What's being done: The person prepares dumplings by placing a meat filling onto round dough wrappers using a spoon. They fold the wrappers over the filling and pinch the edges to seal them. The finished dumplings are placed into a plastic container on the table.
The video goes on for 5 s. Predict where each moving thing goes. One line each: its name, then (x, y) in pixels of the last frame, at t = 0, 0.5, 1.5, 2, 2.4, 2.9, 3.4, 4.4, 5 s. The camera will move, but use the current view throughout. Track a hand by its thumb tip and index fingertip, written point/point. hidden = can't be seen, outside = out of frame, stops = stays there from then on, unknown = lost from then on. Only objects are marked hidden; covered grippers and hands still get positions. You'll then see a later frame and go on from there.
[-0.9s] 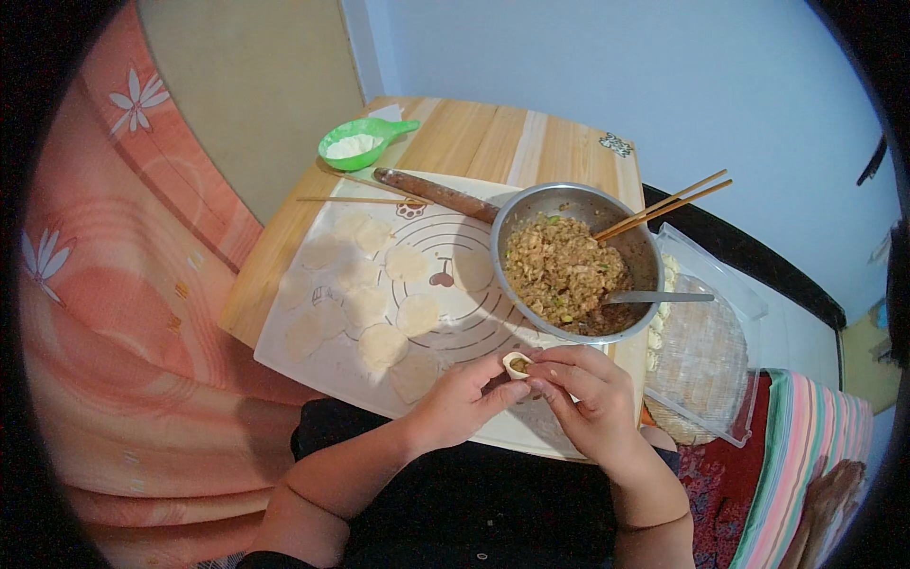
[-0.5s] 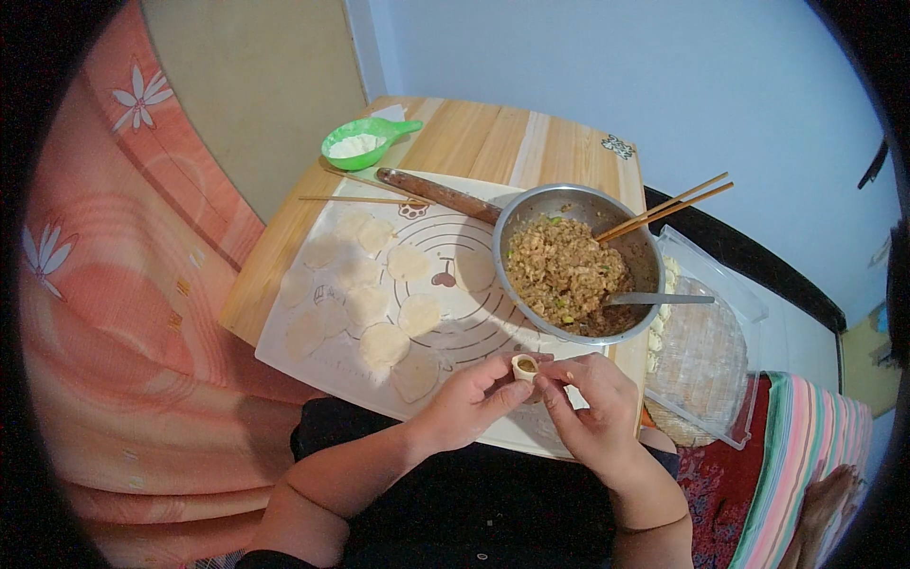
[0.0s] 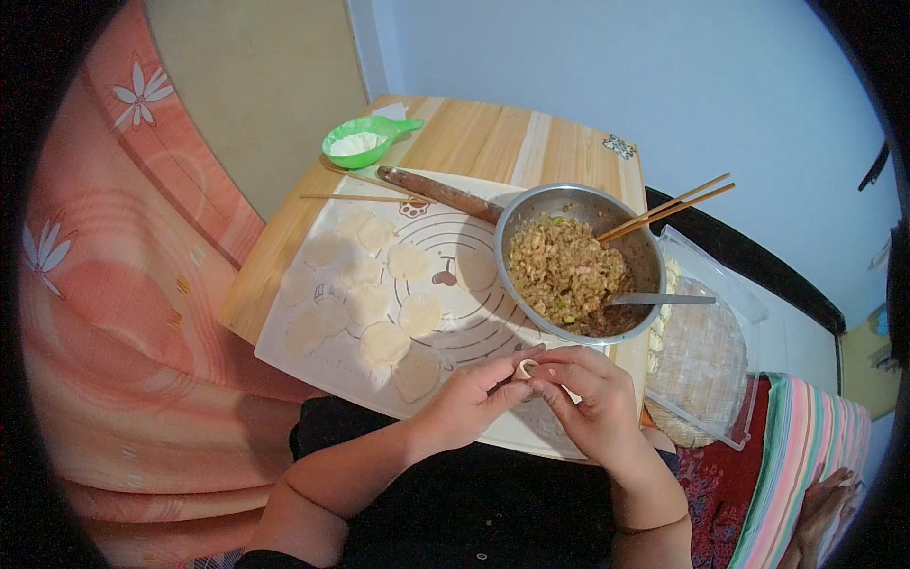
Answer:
filled dumpling: (526, 370) (526, 373) (531, 384) (521, 382) (525, 379) (529, 376) (528, 373) (516, 368) (510, 357)
left hand: (528, 388)/(538, 360) (524, 386)/(537, 364) (522, 382)/(532, 361) (516, 371)/(531, 354) (520, 375)/(532, 358) (520, 378)/(526, 347) (522, 377)/(531, 345) (522, 379)/(527, 341) (519, 374)/(527, 336)
right hand: (537, 387)/(536, 367) (542, 382)/(540, 356) (546, 370)/(546, 325) (537, 374)/(536, 328) (538, 377)/(537, 334) (539, 371)/(537, 334) (540, 369)/(539, 332) (536, 368)/(540, 339) (537, 371)/(545, 325)

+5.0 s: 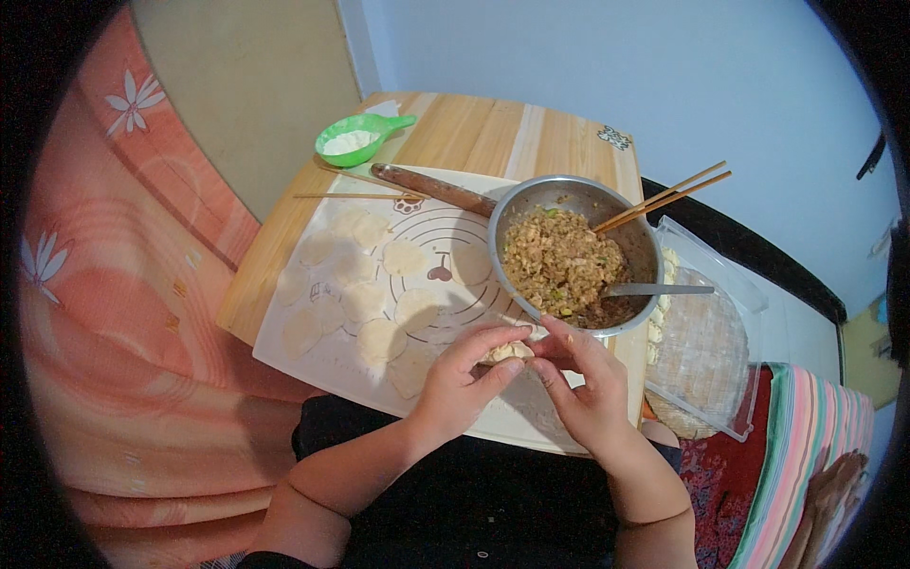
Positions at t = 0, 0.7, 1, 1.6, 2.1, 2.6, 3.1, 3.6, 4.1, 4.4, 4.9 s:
filled dumpling: (508, 351) (561, 409) (545, 396) (536, 419) (649, 356) (640, 345) hidden hidden hidden hidden hidden
round dough wrapper: (472, 263) (472, 263) (472, 263) (472, 263) (472, 263) (472, 263) (472, 263) (473, 264) (461, 259) (477, 350) (495, 333)
left hand: (517, 368)/(525, 329) (551, 421)/(564, 391) (520, 375)/(531, 342) (493, 357)/(502, 328) (490, 350)/(495, 319) (478, 347)/(485, 318) (452, 280)/(453, 259) (462, 282)/(461, 274) (442, 259)/(449, 259) (468, 322)/(476, 315) (474, 329)/(483, 323)
right hand: (535, 364)/(542, 317) (572, 382)/(569, 349) (555, 401)/(562, 367) (546, 429)/(540, 407) (650, 368)/(650, 351) (636, 364)/(630, 354) (643, 397)/(635, 379) (506, 406)/(491, 373) (508, 342)/(501, 321) (500, 336)/(491, 336) (510, 343)/(514, 310)

